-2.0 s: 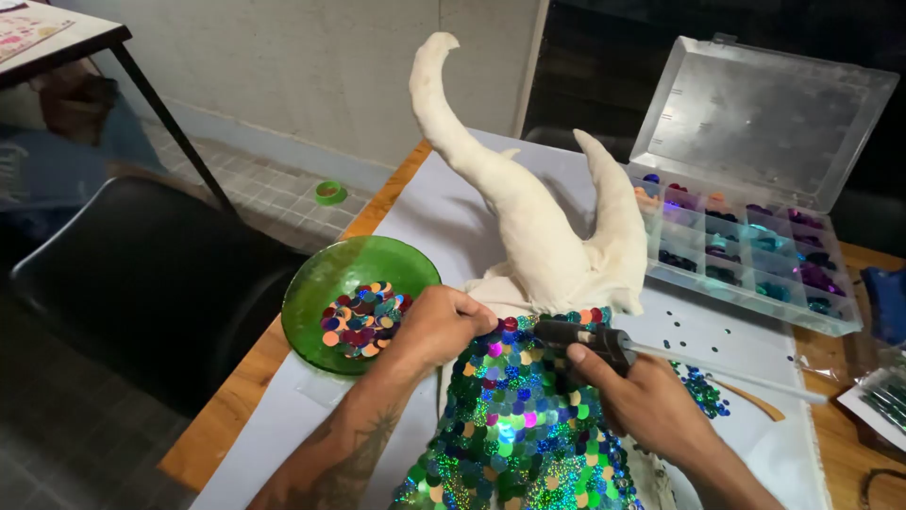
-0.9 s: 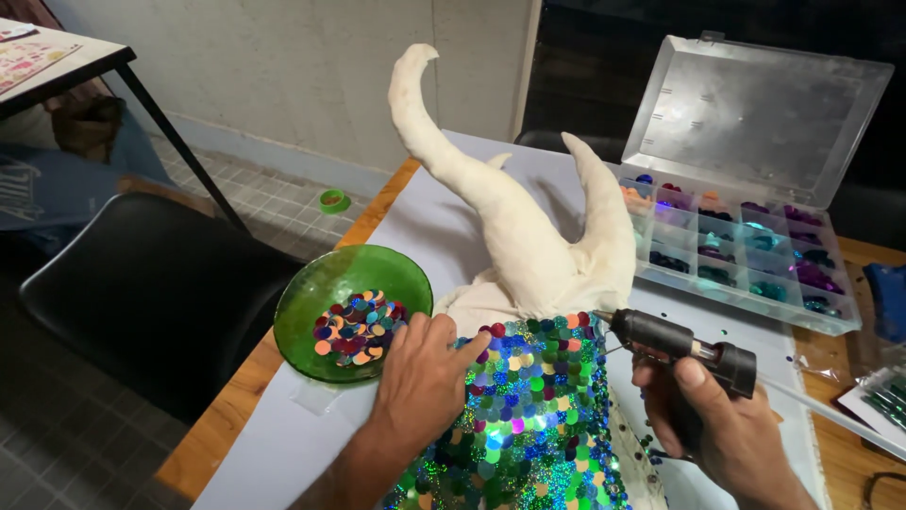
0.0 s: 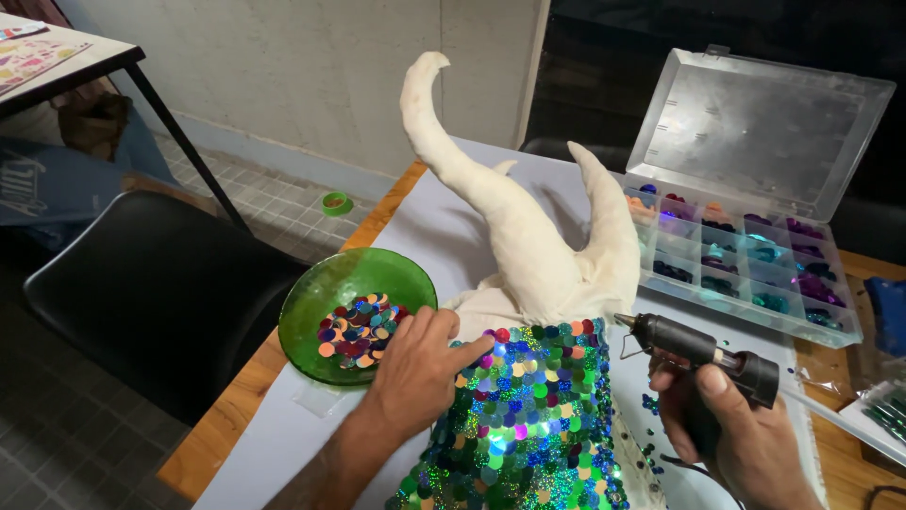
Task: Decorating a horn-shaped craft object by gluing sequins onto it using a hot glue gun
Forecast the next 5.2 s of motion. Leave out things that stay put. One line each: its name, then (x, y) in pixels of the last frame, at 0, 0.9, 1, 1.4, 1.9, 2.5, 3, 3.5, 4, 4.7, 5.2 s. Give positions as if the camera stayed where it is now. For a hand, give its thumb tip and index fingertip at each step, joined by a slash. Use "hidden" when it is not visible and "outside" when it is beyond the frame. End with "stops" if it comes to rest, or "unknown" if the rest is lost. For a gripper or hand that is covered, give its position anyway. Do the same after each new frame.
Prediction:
black hot glue gun: (704, 356) (736, 349) (728, 346) (672, 360) (539, 335) (514, 327) (539, 326) (586, 349) (597, 356) (605, 359) (653, 364)
left hand: (442, 353)/(489, 338) (356, 304)/(358, 298) (375, 315)/(376, 311) (393, 321)/(394, 325) (382, 322)/(385, 324) (418, 323)/(422, 315) (461, 328)/(464, 330) (464, 325)/(476, 334) (470, 328)/(483, 333) (485, 333)/(466, 308) (458, 351)/(488, 334)
right hand: (699, 366)/(656, 377) (740, 361)/(686, 367) (727, 361)/(678, 365) (668, 377)/(642, 381) (518, 340)/(536, 377) (490, 330)/(532, 374) (521, 327)/(547, 379) (572, 355)/(602, 414) (586, 362)/(610, 418) (595, 364)/(618, 422) (650, 369)/(624, 407)

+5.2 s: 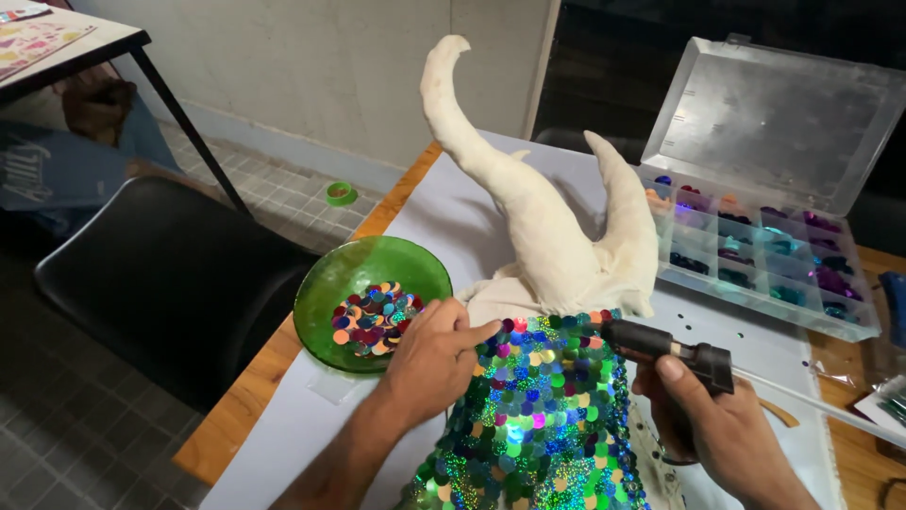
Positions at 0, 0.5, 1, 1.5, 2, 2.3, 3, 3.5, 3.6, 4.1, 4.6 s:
black hot glue gun: (668, 354) (673, 352) (675, 351) (679, 351) (657, 354) (632, 358) (525, 308) (516, 307) (517, 309) (556, 319) (610, 333)
small green sequin: hidden hidden hidden hidden hidden hidden hidden (454, 316) (463, 318) (481, 328) hidden
left hand: (471, 340)/(501, 324) (459, 347)/(501, 326) (468, 354)/(508, 330) (383, 326)/(384, 318) (407, 304)/(406, 302) (396, 305)/(393, 305) (381, 306)/(392, 293) (446, 316)/(447, 310) (450, 317)/(454, 315) (472, 324)/(477, 326) (485, 324)/(475, 323)
right hand: (666, 359)/(638, 396) (669, 356)/(643, 393) (669, 356)/(641, 392) (673, 355)/(647, 384) (652, 363)/(628, 387) (625, 369)/(628, 417) (504, 311)/(539, 356) (496, 311)/(545, 353) (494, 310)/(543, 352) (540, 319)/(560, 371) (603, 340)/(605, 396)

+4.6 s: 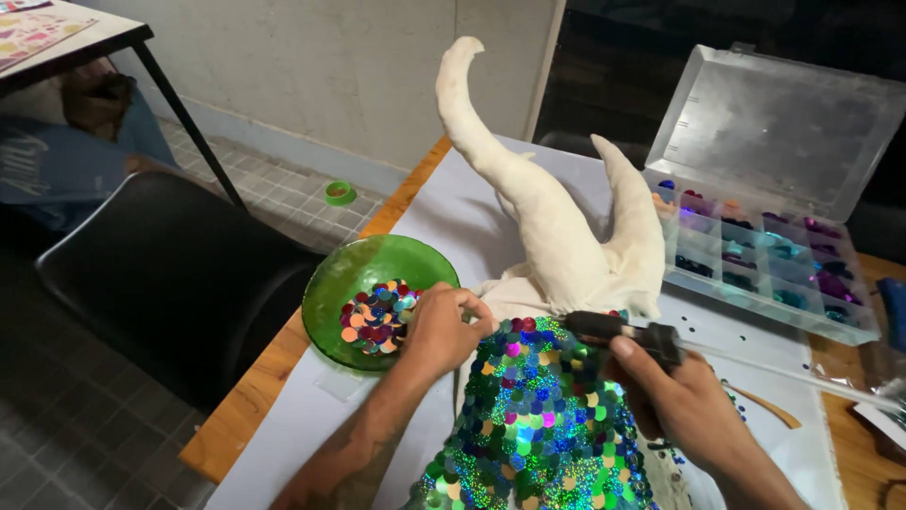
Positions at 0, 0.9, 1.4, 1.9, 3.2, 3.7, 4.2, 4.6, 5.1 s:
black hot glue gun: (624, 336) (717, 347) (740, 337) (682, 339) (699, 336) (736, 331) (727, 341) (823, 329) (774, 375)
white horned craft piece with sequins: (559, 317) (559, 317) (559, 317) (556, 313) (585, 342) (603, 347) (592, 353) (602, 358) (602, 358)
left hand: (497, 325)/(487, 324) (473, 346)/(511, 330) (466, 375)/(468, 336) (482, 381)/(469, 362) (518, 444)/(508, 451) (544, 459)/(535, 472) (516, 461)/(514, 463) (404, 292)/(404, 280) (395, 293)/(399, 281)
right hand: (618, 342)/(619, 398) (724, 352)/(676, 355) (681, 344)/(688, 333) (623, 359)/(651, 339) (657, 372)/(676, 344) (686, 362)/(717, 345) (678, 370)/(702, 346) (744, 348)/(760, 332) (719, 390)/(746, 422)

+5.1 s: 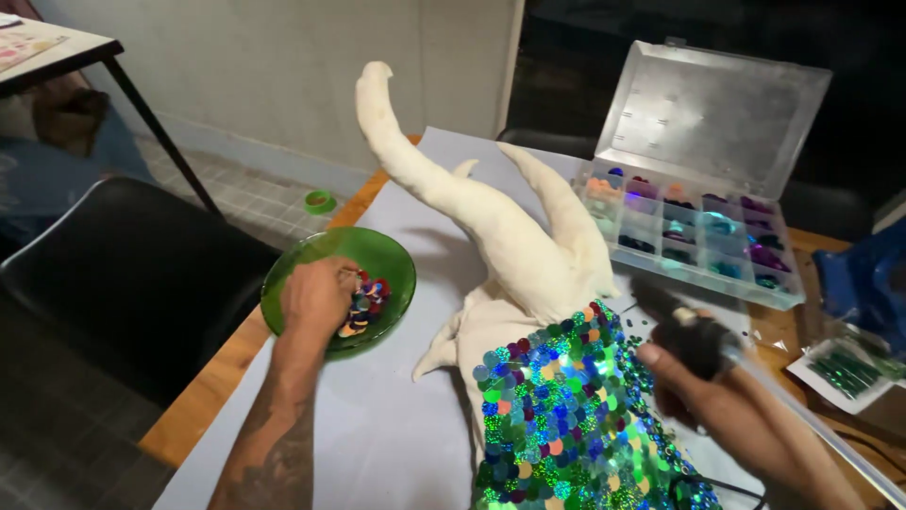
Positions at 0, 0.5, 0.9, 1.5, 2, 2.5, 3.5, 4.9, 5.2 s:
black hot glue gun: (685, 330) (538, 352) (524, 350) (545, 347) (566, 360) (566, 360) (573, 361) (588, 357) (594, 359)
teal glitter sequin: hidden (460, 359) (466, 367) (473, 363) (473, 358) (473, 363) stops
left hand: (354, 285)/(358, 273) (457, 359)/(460, 361) (461, 364)/(463, 359) (469, 360)/(466, 359) (468, 358)/(468, 355) (466, 354)/(479, 354) (461, 358)/(451, 332) (468, 351)/(439, 356) (481, 365)/(445, 355)
right hand: (639, 349)/(663, 376) (523, 354)/(569, 400) (511, 347)/(540, 397) (532, 345)/(542, 396) (564, 359)/(560, 418) (564, 359)/(561, 416) (568, 361)/(562, 418) (586, 356)/(573, 406) (593, 357)/(582, 413)

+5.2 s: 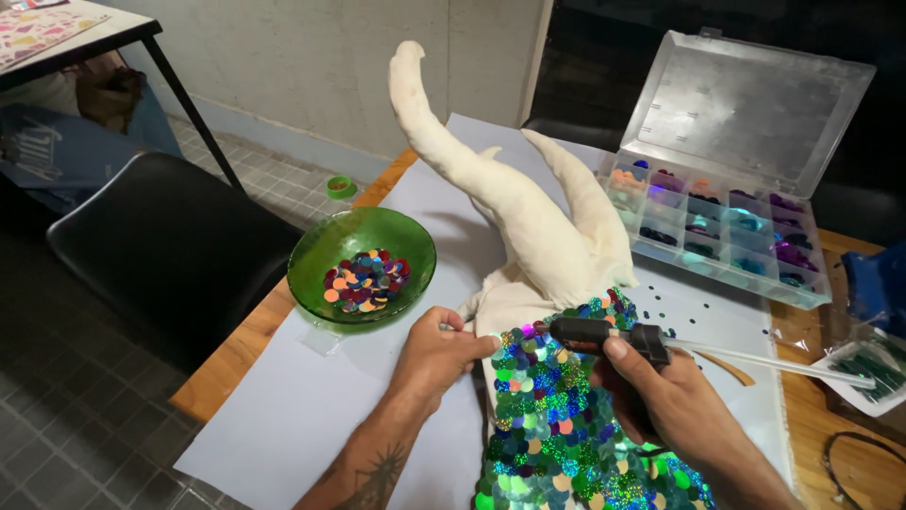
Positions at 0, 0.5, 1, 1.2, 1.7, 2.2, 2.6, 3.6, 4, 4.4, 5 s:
black hot glue gun: (612, 340) (629, 342) (632, 340) (629, 341) (625, 344) (605, 348) (564, 368) (554, 371) (545, 368) (553, 365) (579, 358)
purple sequin: hidden hidden hidden hidden (371, 264) (404, 273) (462, 351) (489, 381) (485, 376) (489, 376) (495, 375)
left hand: (498, 343)/(463, 331) (464, 321)/(451, 323) (393, 275)/(399, 246) (382, 268)/(388, 258) (370, 259)/(372, 258) (393, 283)/(397, 277) (462, 357)/(462, 356) (480, 383)/(487, 388) (478, 375)/(486, 380) (484, 374)/(490, 382) (494, 375)/(477, 382)
right hand: (611, 337)/(596, 392) (624, 342)/(601, 387) (630, 341)/(604, 382) (626, 345)/(593, 370) (619, 344)/(602, 393) (600, 350)/(588, 401) (553, 368)/(591, 410) (545, 366)/(569, 422) (534, 362)/(566, 421) (543, 357)/(570, 413) (570, 360)/(593, 416)

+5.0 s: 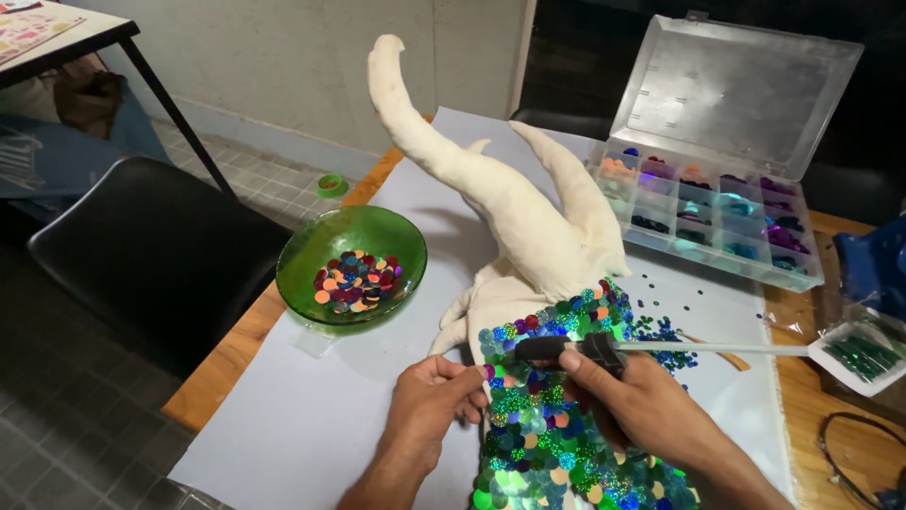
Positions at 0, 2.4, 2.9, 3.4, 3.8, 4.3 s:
black hot glue gun: (572, 353) (665, 326) (647, 327) (599, 342) (536, 351) (529, 349)
orange sequin: hidden hidden hidden (326, 273) (439, 331) (468, 350)
right hand: (563, 354)/(588, 411) (683, 326)/(643, 329) (659, 330)/(615, 328) (597, 346)/(585, 395) (525, 345)/(550, 394) (514, 346)/(570, 393)

